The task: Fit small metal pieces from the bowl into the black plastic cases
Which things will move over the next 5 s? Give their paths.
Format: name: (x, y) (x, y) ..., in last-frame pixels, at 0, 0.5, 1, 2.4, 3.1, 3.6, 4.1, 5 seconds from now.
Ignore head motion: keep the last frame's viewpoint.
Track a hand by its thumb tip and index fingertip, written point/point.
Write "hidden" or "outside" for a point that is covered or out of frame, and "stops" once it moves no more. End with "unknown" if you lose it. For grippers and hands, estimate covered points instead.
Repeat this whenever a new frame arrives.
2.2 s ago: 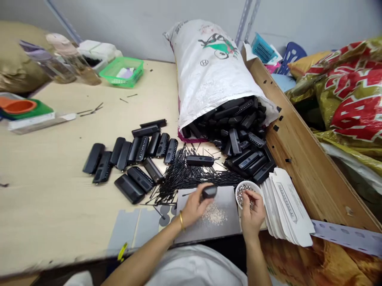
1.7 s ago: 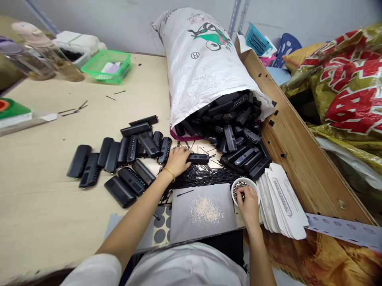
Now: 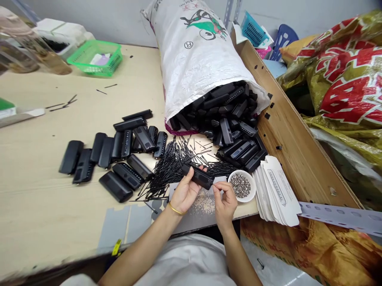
black plastic case: (198, 176) (192, 174) (143, 144) (117, 165) stops
black plastic case: hidden hidden hidden (199, 173) (189, 159) (156, 136) stops
black plastic case: hidden hidden hidden hidden hidden (224, 135) (212, 149) (195, 170)
left hand: (193, 169)/(197, 166) (188, 169)/(185, 163) (155, 142)/(138, 131) (198, 166)/(200, 167) (194, 165)/(189, 159) (224, 139)/(221, 133) (214, 143)/(208, 141) (196, 164)/(195, 161)
right hand: (216, 188)/(213, 186) (213, 187)/(208, 189) (237, 180)/(234, 182) (217, 184)/(215, 184) (242, 182)/(241, 180) (237, 180)/(234, 182) (228, 179)/(227, 178) (215, 181)/(212, 183)

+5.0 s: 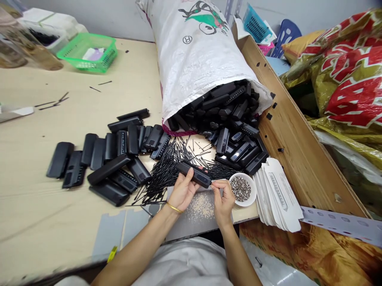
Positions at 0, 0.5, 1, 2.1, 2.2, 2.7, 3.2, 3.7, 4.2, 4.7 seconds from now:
black plastic case: (109, 168) (109, 168) (109, 168) (109, 168) (109, 168) (109, 168) (109, 168) (109, 168) (104, 161) (53, 135)
black plastic case: (194, 174) (195, 175) hidden (203, 213) (207, 184) (195, 170) (202, 179) (209, 189) (153, 153) hidden
right hand: (215, 185)/(212, 187) (218, 189)/(213, 190) (235, 195)/(232, 192) (234, 195)/(230, 196) (239, 193)/(236, 194) (229, 181)/(229, 177) unknown

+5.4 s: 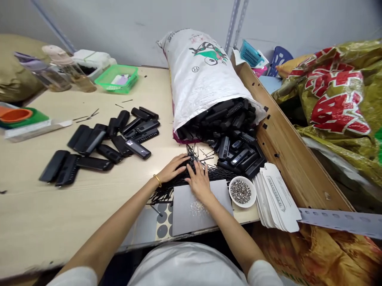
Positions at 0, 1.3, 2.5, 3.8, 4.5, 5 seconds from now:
black plastic case: hidden (193, 174) (202, 190) (158, 147) stops
black plastic case: hidden hidden hidden (205, 164) (200, 175) (201, 179)
pile of thin black sticks: (188, 171) (180, 175) stops
left hand: (187, 166)/(191, 158) (194, 168)/(199, 170) (197, 189)/(195, 180) (211, 166)/(206, 158) (201, 169)/(202, 169) (214, 185)/(210, 176)
right hand: (186, 180)/(187, 166) (234, 186)/(235, 187) (233, 185)/(233, 183) (224, 187)/(221, 186) (219, 186)/(216, 186) (230, 189)/(228, 190)

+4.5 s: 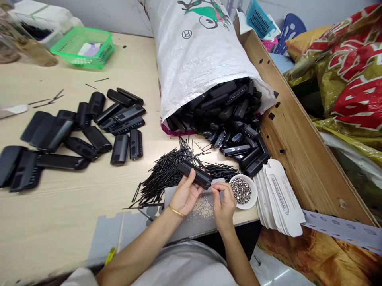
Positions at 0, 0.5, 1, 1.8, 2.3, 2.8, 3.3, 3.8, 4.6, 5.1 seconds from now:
black plastic case: (195, 175) (194, 182) (165, 171) (114, 152) stops
black plastic case: hidden hidden hidden (207, 172) (203, 179) (201, 178) (203, 179) (206, 178) (170, 151) (150, 135)
black plastic case: hidden hidden hidden hidden (186, 151) (186, 151) (186, 151) (186, 151) (186, 151) (190, 158)
left hand: (196, 169)/(197, 168) (211, 191)/(206, 178) unknown
right hand: (216, 188)/(213, 189) (229, 192)/(227, 193) (238, 186)/(235, 188) (225, 187)/(224, 188) (224, 192)/(221, 193) (223, 193)/(220, 194) (223, 192)/(222, 193) (223, 192)/(223, 195) (238, 187)/(236, 188) (236, 187)/(234, 189)

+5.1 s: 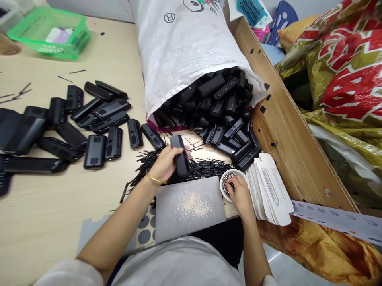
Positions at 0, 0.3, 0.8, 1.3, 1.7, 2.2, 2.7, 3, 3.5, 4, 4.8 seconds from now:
black plastic case: (180, 155) (192, 172) (191, 178) (189, 177) (190, 179) (114, 126) (124, 135) stops
black plastic case: hidden hidden hidden hidden hidden hidden (214, 133) (202, 140) (199, 175) (195, 176) (193, 178)
left hand: (184, 149)/(184, 139) (188, 165)/(192, 159) (188, 169)/(190, 167) (187, 169)/(186, 165) (186, 175)/(184, 170) (134, 129)/(118, 120) (212, 143)/(208, 132) (201, 146)/(196, 134) (194, 166)/(198, 164) (191, 168)/(194, 166) (191, 169)/(189, 164)
right hand: (228, 182)/(226, 185) (228, 185)/(226, 186) (210, 191)/(207, 191) (212, 190)/(208, 192) (211, 193)/(210, 193) (232, 181)/(230, 183) (231, 183)/(227, 183) (229, 183)/(227, 185) (219, 187)/(217, 186) (213, 186)/(214, 188) (214, 188)/(212, 190)

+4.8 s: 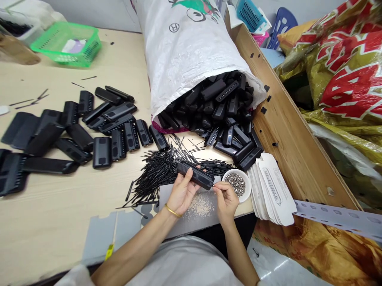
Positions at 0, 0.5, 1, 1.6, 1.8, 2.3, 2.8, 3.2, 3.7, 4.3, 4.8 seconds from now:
black plastic case: (196, 176) (196, 177) (197, 177) (181, 164) (133, 140) (131, 134) stops
black plastic case: hidden hidden hidden hidden hidden (212, 136) (199, 148) (195, 175) stops
left hand: (193, 168)/(192, 163) (194, 169)/(194, 168) (193, 176)/(191, 170) (179, 157)/(178, 155) (144, 137)/(132, 132) (214, 142)/(205, 139) (203, 160)/(203, 152) (195, 171)/(196, 168) stops
right hand: (216, 187)/(214, 189) (215, 192)/(213, 192) (217, 194)/(214, 197) (232, 180)/(231, 180) (232, 180)/(230, 182) (233, 182)/(233, 181) (225, 186)/(222, 182) (214, 192)/(212, 192) (212, 190)/(209, 192) (217, 187)/(217, 188) (214, 188)/(214, 186)

